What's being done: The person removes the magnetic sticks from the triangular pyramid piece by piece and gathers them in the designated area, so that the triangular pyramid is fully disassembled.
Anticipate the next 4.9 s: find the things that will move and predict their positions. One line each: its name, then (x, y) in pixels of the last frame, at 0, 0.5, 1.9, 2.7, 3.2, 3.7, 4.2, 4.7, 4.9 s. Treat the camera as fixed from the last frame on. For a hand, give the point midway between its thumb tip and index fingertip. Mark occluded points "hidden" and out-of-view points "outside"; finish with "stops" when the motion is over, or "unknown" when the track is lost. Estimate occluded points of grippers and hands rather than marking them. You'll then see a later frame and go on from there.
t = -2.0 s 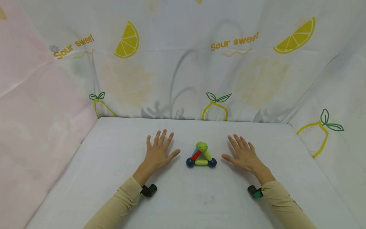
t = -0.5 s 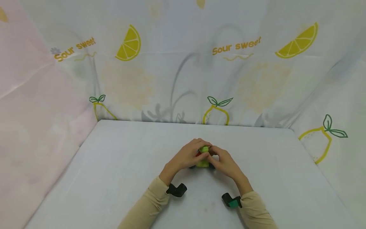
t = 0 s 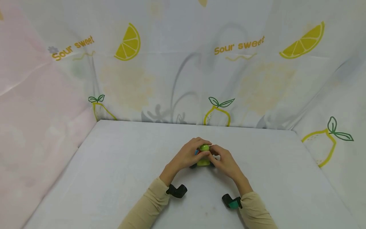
green magnetic ball: (205, 148) (200, 145) (185, 145) (180, 152) (182, 155) (183, 156) stops
red magnetic stick: (198, 157) (197, 157) (191, 155) (189, 158) (192, 161) stops
left hand: (208, 150) (202, 145) (186, 144) (182, 151) (184, 156) (185, 157) stops
right hand: (203, 154) (206, 151) (226, 147) (228, 157) (221, 151) (192, 155) (185, 153) (186, 152) (187, 151)

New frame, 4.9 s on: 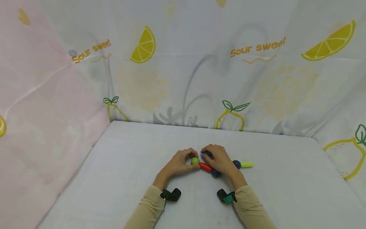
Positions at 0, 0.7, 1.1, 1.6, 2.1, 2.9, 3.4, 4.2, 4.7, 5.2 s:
magnetic stick-and-ball structure: (221, 165) (227, 161) (227, 162) (228, 162) (229, 162) (229, 162) (229, 162) (226, 165) stops
green magnetic ball: (195, 162) (195, 163) (195, 163) (193, 156) (195, 142) (202, 135) (202, 135) (199, 135) stops
left hand: (196, 163) (195, 164) (194, 164) (193, 156) (195, 142) (202, 135) (201, 135) (198, 153) (209, 172) (210, 172)
right hand: (199, 155) (198, 167) (198, 167) (198, 170) (199, 170) (199, 170) (199, 171) (214, 170) stops

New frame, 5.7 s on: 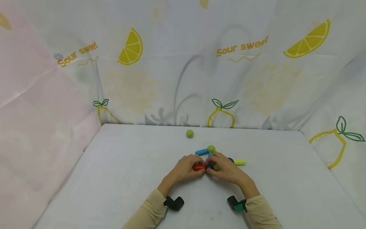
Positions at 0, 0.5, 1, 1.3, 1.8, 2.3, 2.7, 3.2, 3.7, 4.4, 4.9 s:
red magnetic stick: (199, 168) (197, 165) (189, 159) (184, 155) (176, 148) (172, 142) stops
left hand: (201, 169) (199, 168) (192, 160) (186, 156) (176, 149) (173, 143) (173, 141) (174, 141) (174, 140) (195, 146) (200, 151)
right hand: (203, 169) (203, 169) (203, 169) (203, 169) (203, 169) (203, 169) (203, 169) (203, 169) (203, 169) (206, 162) (209, 153)

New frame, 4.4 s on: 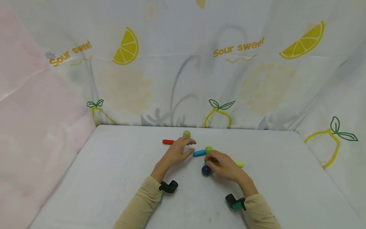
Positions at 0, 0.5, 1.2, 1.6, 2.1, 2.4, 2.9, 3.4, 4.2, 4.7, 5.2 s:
light blue magnetic stick: (199, 153) (199, 153) (198, 153) (199, 154) (197, 154) (198, 154) (197, 155) (196, 155) (182, 151) (173, 147) (168, 146)
light blue magnetic stick: (208, 156) (208, 156) (207, 161) (208, 163) (208, 166) stops
left hand: (192, 147) (198, 152) (199, 154) (200, 155) (199, 155) (199, 156) (198, 156) (197, 157) (182, 154) (173, 149) (169, 148)
right hand: (203, 163) (207, 154) (206, 150) (205, 152) (203, 154) (203, 154) (203, 155) (203, 155) (203, 155) (204, 155) (209, 159)

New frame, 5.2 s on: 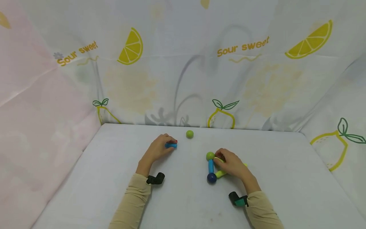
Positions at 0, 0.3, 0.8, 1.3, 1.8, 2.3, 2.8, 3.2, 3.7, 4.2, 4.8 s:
green magnetic ball: (210, 156) (210, 156) (210, 156) (210, 156) (208, 159) (208, 159) (205, 158) (204, 156) (204, 156) (204, 157) (202, 154)
left hand: (172, 147) (171, 147) (171, 147) (180, 146) (207, 160) (206, 160) (204, 158) (203, 157) stops
right hand: (211, 159) (211, 161) (211, 161) (212, 161) (209, 162) (208, 162) (211, 161) (212, 159) (207, 160) (204, 165) (202, 168)

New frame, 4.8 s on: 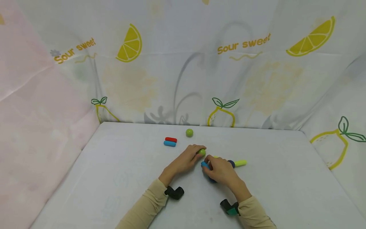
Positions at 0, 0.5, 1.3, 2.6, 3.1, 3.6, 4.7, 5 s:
green magnetic ball: (202, 153) (199, 149) (181, 133) stops
left hand: (202, 153) (197, 148) (179, 133) (180, 132) (184, 132) (206, 166) (199, 169) unknown

